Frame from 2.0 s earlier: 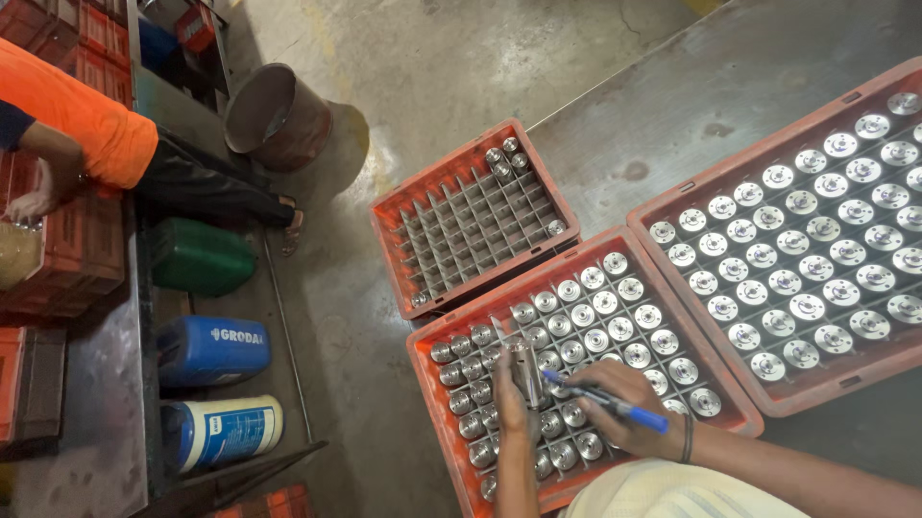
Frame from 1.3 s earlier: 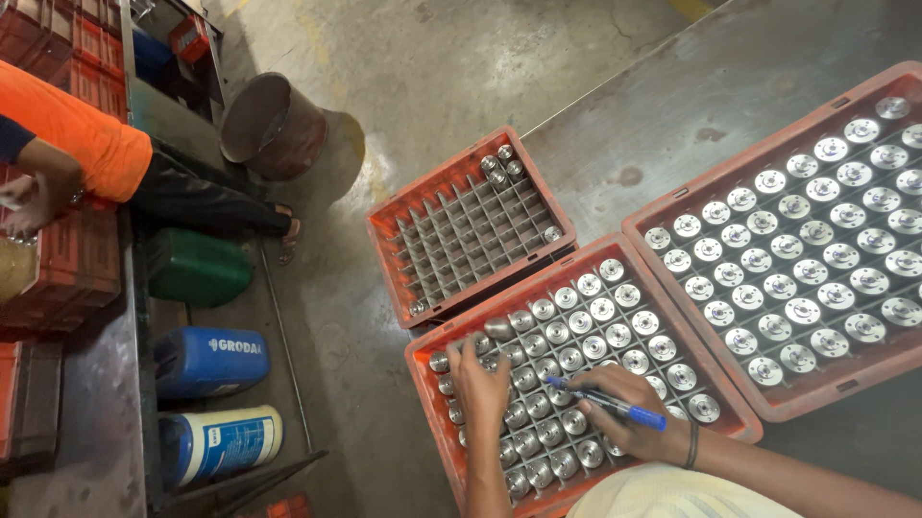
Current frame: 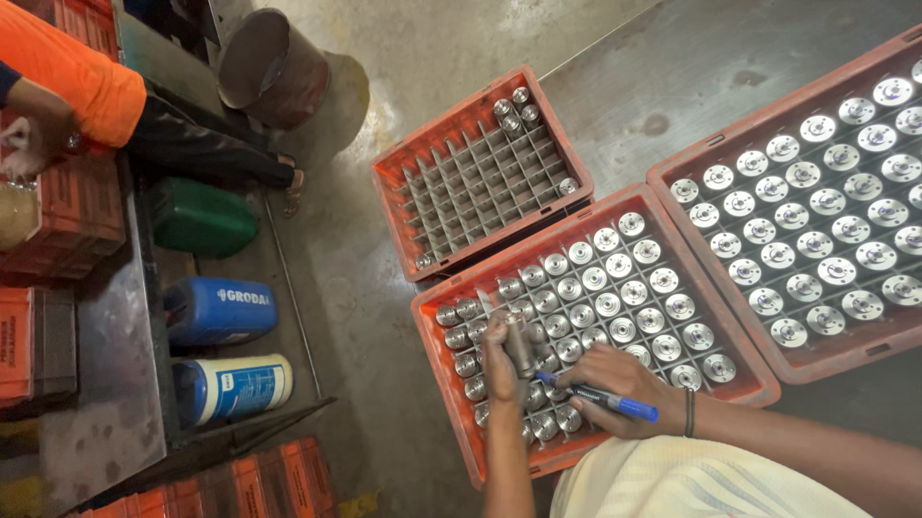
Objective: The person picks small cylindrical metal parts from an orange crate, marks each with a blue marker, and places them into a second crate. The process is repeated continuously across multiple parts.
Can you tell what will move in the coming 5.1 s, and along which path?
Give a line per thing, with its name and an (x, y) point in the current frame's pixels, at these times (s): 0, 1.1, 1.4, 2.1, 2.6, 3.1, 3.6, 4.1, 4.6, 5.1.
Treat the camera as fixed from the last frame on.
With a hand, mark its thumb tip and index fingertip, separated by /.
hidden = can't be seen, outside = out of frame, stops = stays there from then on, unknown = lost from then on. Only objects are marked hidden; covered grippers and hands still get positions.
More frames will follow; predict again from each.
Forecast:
blue marker: (599, 397) (599, 403) (600, 385) (609, 376) (592, 401) (601, 396) (608, 385) (584, 406) (593, 406) (600, 394)
cylindrical metal part: (519, 347) (488, 298) stops
left hand: (504, 317)/(516, 312) (494, 323)/(508, 302) (514, 332)/(511, 311) (522, 353)/(490, 337) (487, 333)/(515, 323) (511, 346)/(510, 329) (509, 373)/(477, 353) (483, 348)/(495, 333) (501, 360)/(502, 342) (488, 384)/(455, 362)
right hand: (577, 398)/(564, 384) (570, 405)/(555, 391) (570, 387)/(559, 368) (578, 376)/(565, 357) (566, 401)/(552, 384) (571, 398)/(559, 382) (578, 387)/(566, 368) (561, 408)/(546, 388) (566, 411)/(556, 392) (572, 396)/(559, 378)

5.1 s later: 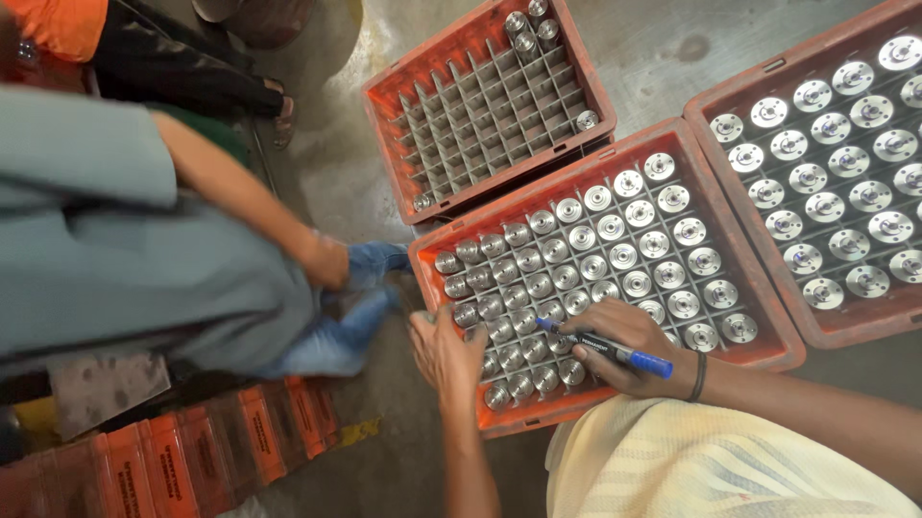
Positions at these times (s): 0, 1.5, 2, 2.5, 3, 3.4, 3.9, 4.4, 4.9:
blue marker: (606, 348) (607, 351) (608, 347) (601, 364) (602, 350) (608, 344) (613, 339) (593, 366) (597, 367)
cylindrical metal part: hidden (459, 315) (432, 299) (514, 317) (453, 292) (463, 303) hidden hidden hidden
cylindrical metal part: hidden hidden hidden hidden hidden hidden (455, 283) (475, 291) (517, 309)
left hand: (488, 331)/(454, 308) (469, 316)/(451, 299) (426, 311)/(423, 283) (496, 295)/(507, 281) (465, 297)/(438, 282) (479, 326)/(456, 285) (477, 286)/(453, 274) (451, 285)/(462, 266) (509, 291)/(502, 265)
right hand: (576, 349)/(565, 331) (579, 352)/(569, 334) (577, 349)/(566, 330) (574, 367)/(563, 348) (572, 354)/(563, 336) (578, 346)/(568, 326) (585, 341)/(574, 323) (569, 363)/(556, 347) (573, 367)/(560, 352)

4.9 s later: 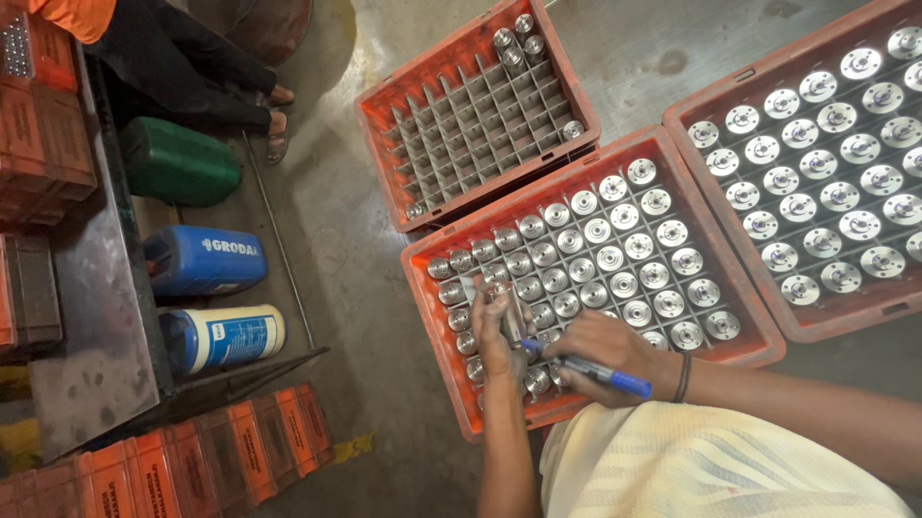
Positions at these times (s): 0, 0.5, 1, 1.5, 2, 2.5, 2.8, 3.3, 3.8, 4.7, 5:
blue marker: (588, 368) (594, 343) (592, 344) (585, 362) (590, 344) (593, 334) (578, 350) (582, 361) (613, 332) (804, 311) (749, 349)
cylindrical metal part: (509, 315) (452, 289) hidden hidden hidden hidden hidden hidden hidden hidden hidden
cylindrical metal part: (461, 260) (461, 260) (437, 277) (509, 310) (454, 267) (460, 260) (460, 260) (460, 260) (460, 260) hidden hidden
cylindrical metal part: (439, 269) (439, 269) (439, 269) (439, 269) (425, 274) (410, 278) (505, 301) (499, 312) (433, 273) stops
cylindrical metal part: hidden hidden hidden hidden hidden hidden hidden hidden hidden (597, 279) (615, 286)
left hand: (500, 297)/(493, 272) (471, 289)/(452, 273) (428, 269)/(425, 253) (502, 294)/(496, 275) (465, 277)/(436, 255) (409, 277)/(399, 264) (480, 286)/(504, 276) (476, 289)/(495, 279) (445, 283)/(424, 265) (611, 283)/(578, 268) (583, 264)/(620, 259)
right hand: (564, 369)/(551, 354) (567, 347)/(556, 326) (565, 346)/(555, 330) (564, 366)/(553, 347) (563, 346)/(554, 329) (565, 335)/(554, 319) (552, 348)/(540, 329) (559, 364)/(549, 350) (583, 334)/(572, 313) (765, 310)/(751, 288) (716, 347)/(705, 330)

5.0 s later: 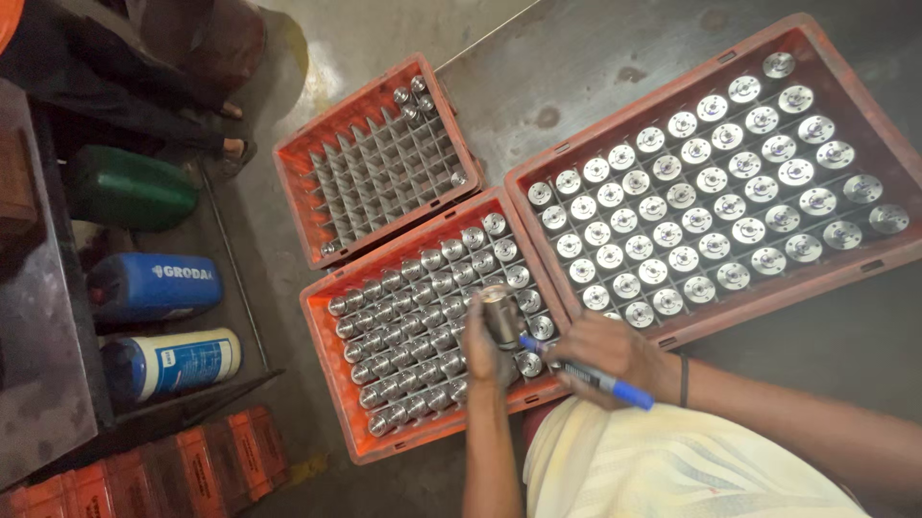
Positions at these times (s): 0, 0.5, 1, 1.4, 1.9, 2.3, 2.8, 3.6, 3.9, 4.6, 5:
blue marker: (588, 374) (586, 364) (618, 331) (624, 311) (604, 346) (608, 356) (612, 327) (597, 352) (599, 330) (602, 343) (601, 333)
cylindrical metal part: hidden hidden hidden hidden hidden hidden (491, 293) (515, 316) (486, 300) hidden hidden
cylindrical metal part: hidden hidden hidden hidden hidden hidden hidden hidden hidden (482, 285) (517, 305)
left hand: (472, 297)/(507, 292) (504, 301)/(507, 282) (523, 316)/(492, 289) (524, 311)/(506, 293) (493, 296)/(509, 291) (514, 297)/(517, 290) (507, 300)/(477, 288) (507, 295)/(505, 281) (498, 291)/(483, 284) (456, 277)/(477, 262) (487, 284)/(515, 279)
right hand: (565, 372)/(553, 359) (560, 361)/(552, 342) (591, 330)/(581, 310) (594, 313)/(582, 295) (577, 349)/(566, 337) (582, 360)/(569, 346) (586, 329)/(578, 315) (570, 357)/(560, 341) (572, 335)/(563, 319) (578, 342)/(568, 327) (573, 335)/(563, 325)

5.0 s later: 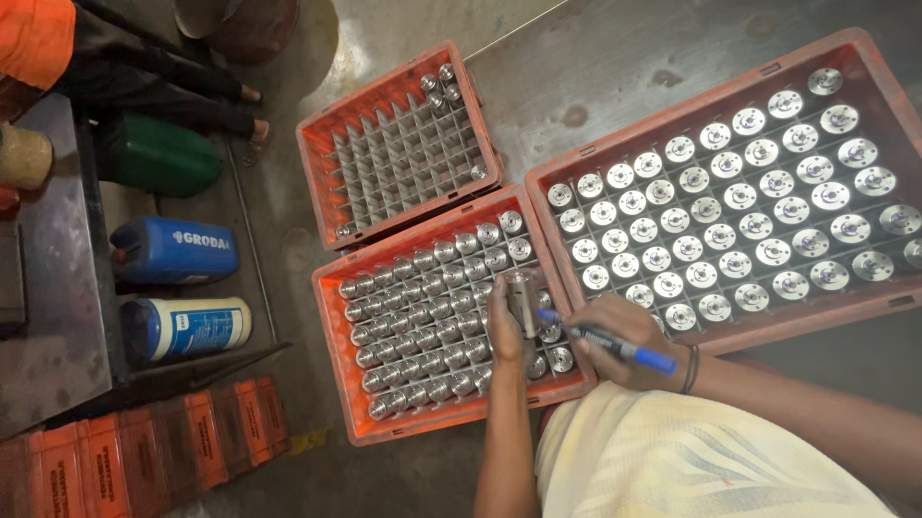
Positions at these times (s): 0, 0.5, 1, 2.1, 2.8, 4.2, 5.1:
blue marker: (608, 341) (612, 335) (614, 328) (604, 335) (596, 332) (589, 358) (603, 333)
cylindrical metal part: (526, 304) (514, 283) hidden hidden hidden hidden hidden
cylindrical metal part: hidden hidden (472, 269) (491, 257) hidden hidden hidden
cylindrical metal part: hidden hidden hidden hidden (526, 291) (517, 251) (517, 251)
cylindrical metal part: (488, 233) (488, 233) (488, 233) (488, 233) (488, 233) (485, 275) (481, 245)
left hand: (498, 280)/(526, 277) (525, 285)/(511, 272) (490, 266)/(478, 248) (505, 269)/(485, 247) (500, 268)/(529, 264) (463, 256)/(487, 249) (496, 249)/(469, 227)
right hand: (579, 340)/(571, 329) (586, 337)/(575, 319) (583, 327)/(576, 312) (579, 332)/(572, 318) (571, 330)/(566, 314) (568, 355)/(556, 337) (577, 331)/(570, 316)

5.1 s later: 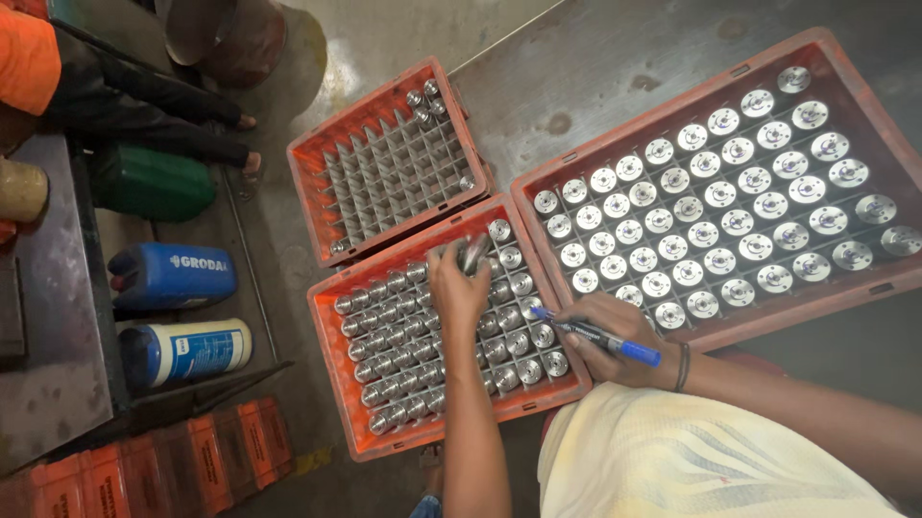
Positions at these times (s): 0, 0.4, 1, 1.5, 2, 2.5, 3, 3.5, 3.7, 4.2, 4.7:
blue marker: (596, 335) (606, 330) (599, 348) (599, 334) (612, 335) (586, 367) (592, 371) (612, 349) (617, 348) (603, 369) (617, 359)
cylindrical metal part: (498, 230) (488, 236) (519, 299) (490, 247) (500, 231) stops
cylindrical metal part: hidden hidden hidden hidden (497, 348) (508, 324) (510, 340) (521, 343) hidden hidden hidden
left hand: (488, 257)/(461, 237) (502, 229)/(481, 217) (498, 274)/(522, 267) (499, 248)/(480, 237) (526, 351)/(496, 332) (489, 314)/(501, 297) (497, 325)/(503, 307) (557, 354)/(528, 328) (545, 349)/(526, 330) (492, 314)/(514, 301) (536, 340)/(522, 321)
right hand: (571, 335)/(564, 320) (579, 329)/(571, 313) (572, 346)/(564, 338) (575, 333)/(564, 315) (585, 334)/(578, 315) (562, 368)/(548, 353) (567, 376)/(555, 363) (586, 349)/(573, 330) (589, 346)/(579, 328) (576, 371)/(565, 357) (589, 359)/(578, 343)

